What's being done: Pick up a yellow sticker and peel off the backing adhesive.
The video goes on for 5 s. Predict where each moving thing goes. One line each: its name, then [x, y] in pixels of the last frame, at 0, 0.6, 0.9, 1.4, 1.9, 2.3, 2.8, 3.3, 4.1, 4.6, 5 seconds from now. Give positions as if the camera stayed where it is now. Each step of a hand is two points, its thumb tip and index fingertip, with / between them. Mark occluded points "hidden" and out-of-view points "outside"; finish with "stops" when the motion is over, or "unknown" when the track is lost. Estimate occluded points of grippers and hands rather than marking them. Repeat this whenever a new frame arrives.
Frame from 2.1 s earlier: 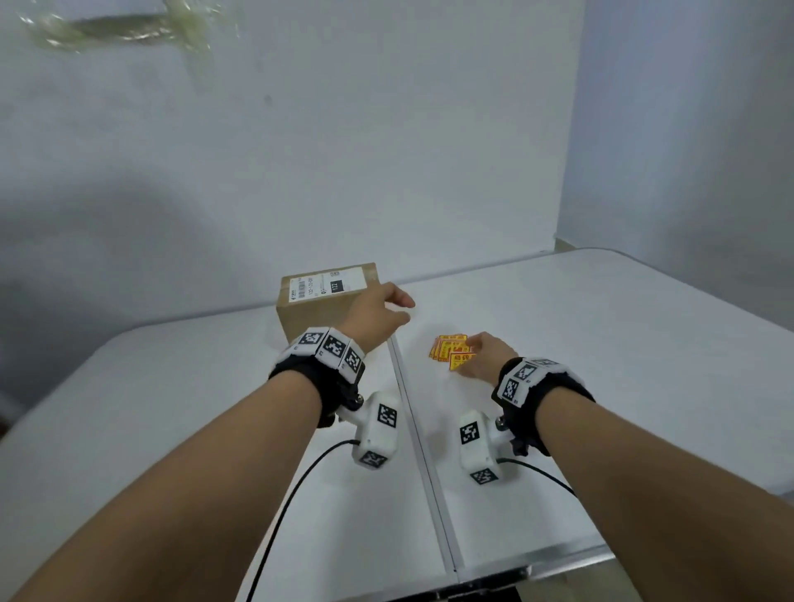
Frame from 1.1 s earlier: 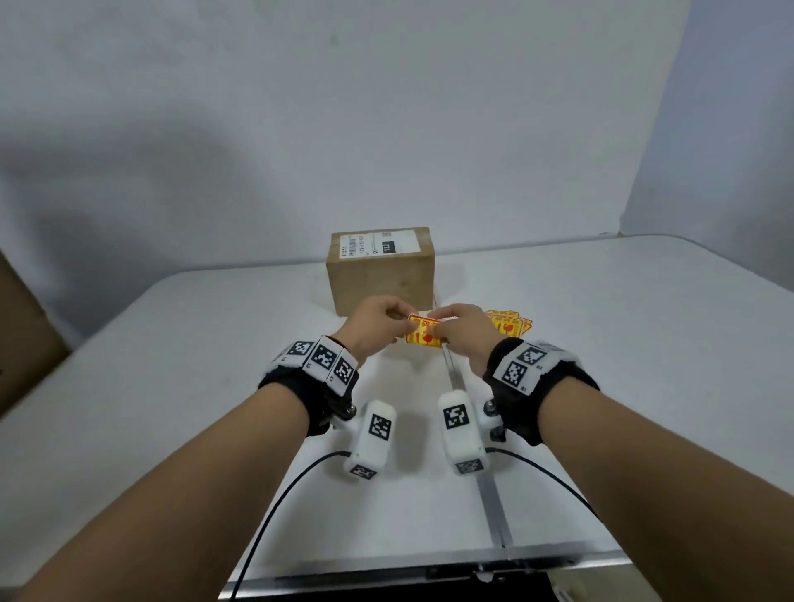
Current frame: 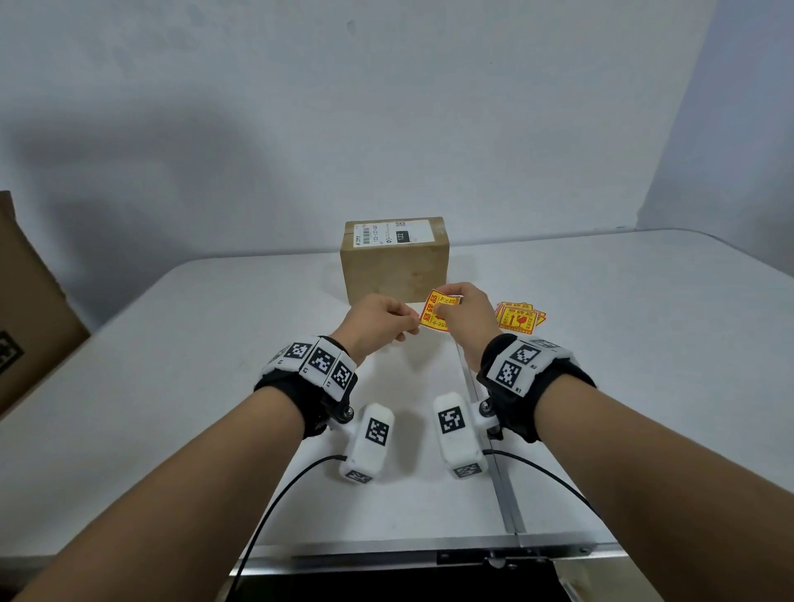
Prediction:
yellow and red sticker: [438, 312] [428, 295] [428, 296] [422, 293] [395, 297] [386, 293] [387, 298] [391, 294] [392, 305] [395, 305] [401, 309]
left hand: [418, 314]/[422, 321] [416, 313]/[420, 317] [414, 310]/[421, 316] [411, 309]/[416, 314] [397, 298]/[401, 305] [393, 300]/[396, 306] [390, 302]/[393, 308] [396, 299]/[401, 303] [397, 305]/[399, 312] stops
right hand: [442, 306]/[439, 290] [424, 302]/[437, 284] [424, 301]/[436, 283] [437, 293]/[433, 264] [410, 295]/[403, 300] [399, 300]/[398, 308] [400, 301]/[395, 311] [404, 303]/[400, 301] [404, 306]/[400, 308] [400, 306]/[399, 310] [408, 307]/[406, 314]

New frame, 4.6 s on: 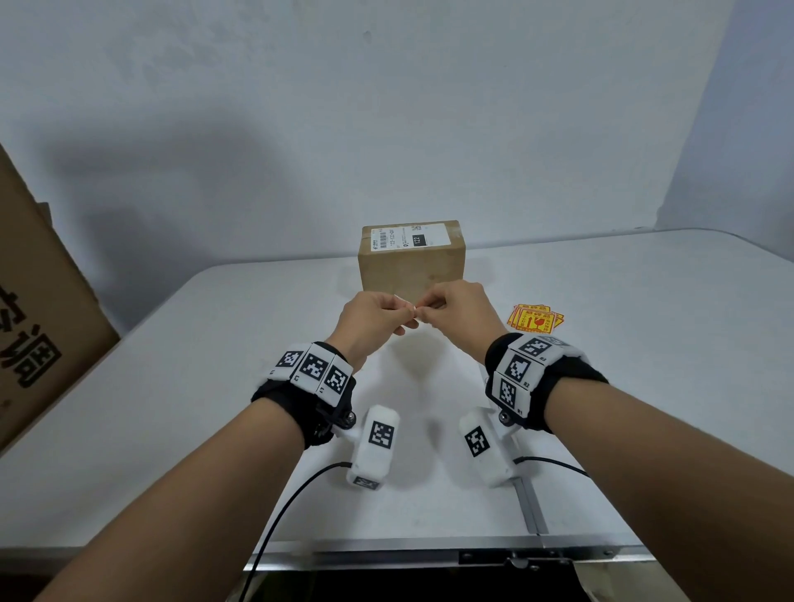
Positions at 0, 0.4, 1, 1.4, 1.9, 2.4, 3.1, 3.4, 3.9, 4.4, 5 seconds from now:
yellow and red sticker: [413, 308] [419, 311] [419, 308] [424, 310] [425, 304] [424, 310] [426, 316] [427, 310] [428, 309] [428, 322] [431, 308]
left hand: [416, 306]/[417, 315] [419, 309]/[420, 318] [425, 312]/[425, 318] [428, 317]/[422, 320] [428, 316]/[427, 317] [418, 320]/[416, 317] [426, 312]/[420, 316] [420, 309]/[416, 312] [421, 302]/[417, 303] [424, 306]/[421, 312] [405, 302]/[406, 301]
right hand: [418, 308]/[416, 312] [425, 309]/[424, 316] [429, 310]/[427, 315] [437, 314]/[433, 319] [426, 303]/[425, 311] [431, 306]/[429, 313] [434, 313]/[428, 315] [439, 310]/[435, 309] [428, 293]/[428, 303] [433, 306]/[433, 310] [448, 304]/[449, 305]

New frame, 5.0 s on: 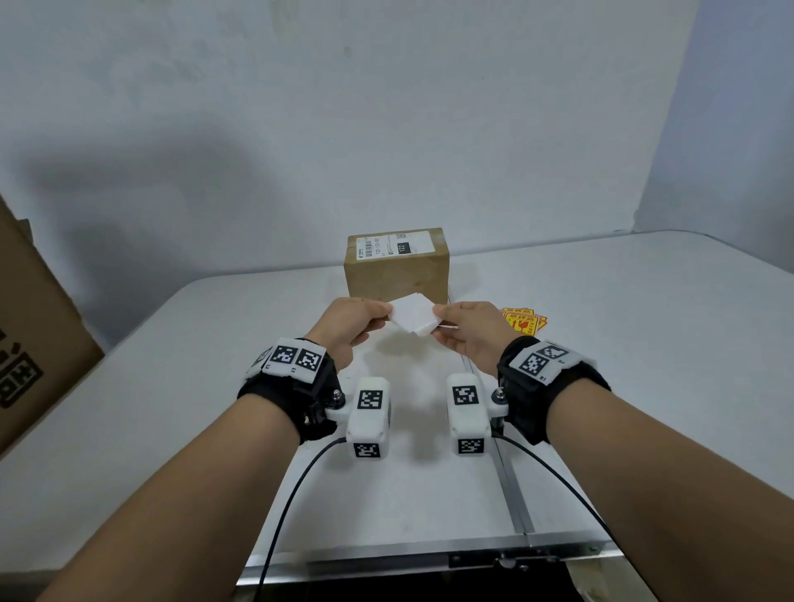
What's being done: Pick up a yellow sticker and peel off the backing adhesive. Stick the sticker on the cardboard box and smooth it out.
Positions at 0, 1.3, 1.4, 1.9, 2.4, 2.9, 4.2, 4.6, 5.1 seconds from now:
yellow and red sticker: [417, 314] [517, 315] [510, 312] [458, 300] [399, 298] [395, 290] [394, 275] stops
left hand: [391, 309]/[392, 308] [510, 318]/[506, 304] [513, 320]/[508, 304] [443, 285]/[444, 293] [380, 287]/[384, 296] [359, 267]/[364, 249] [372, 266]/[389, 247] stops
right hand: [434, 310]/[434, 311] [527, 314]/[518, 307] [519, 312]/[510, 304] [469, 286]/[463, 294] [404, 279]/[401, 280] [405, 283]/[400, 282] [401, 273]/[401, 271] stops

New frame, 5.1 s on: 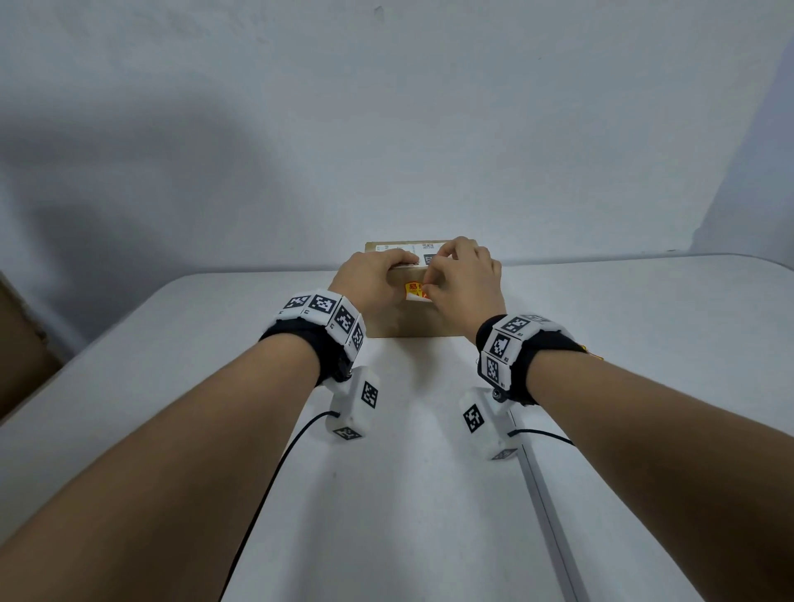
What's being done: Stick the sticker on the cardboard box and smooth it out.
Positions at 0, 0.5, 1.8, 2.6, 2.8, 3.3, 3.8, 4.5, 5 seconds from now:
left hand: [395, 283]/[414, 258] [394, 283]/[415, 258] [410, 281]/[415, 263] [418, 278]/[412, 267] [413, 280]/[412, 268] [405, 274]/[413, 265] [418, 284]/[415, 266] [418, 309]/[417, 260] [408, 278]/[417, 254]
right hand: [430, 287]/[429, 286] [432, 288]/[431, 290] [425, 280]/[438, 260] [446, 273]/[436, 260] [445, 276]/[435, 261] [436, 296]/[438, 258] [443, 304]/[437, 263] [433, 298]/[437, 259] [441, 294]/[439, 257]

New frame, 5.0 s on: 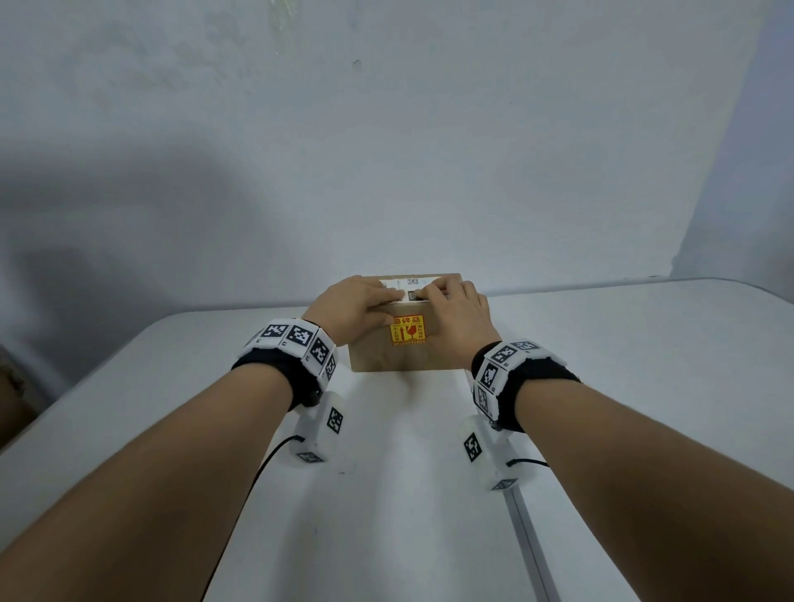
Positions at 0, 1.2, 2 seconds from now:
yellow and red sticker: [407, 329] [408, 313] [395, 286]
small cardboard box with white label: [407, 324] [405, 343] [397, 318]
left hand: [391, 315]/[401, 291] [420, 377]/[401, 312] [395, 327]/[382, 307]
right hand: [425, 330]/[422, 293] [469, 330]/[468, 308] [446, 298]/[442, 284]

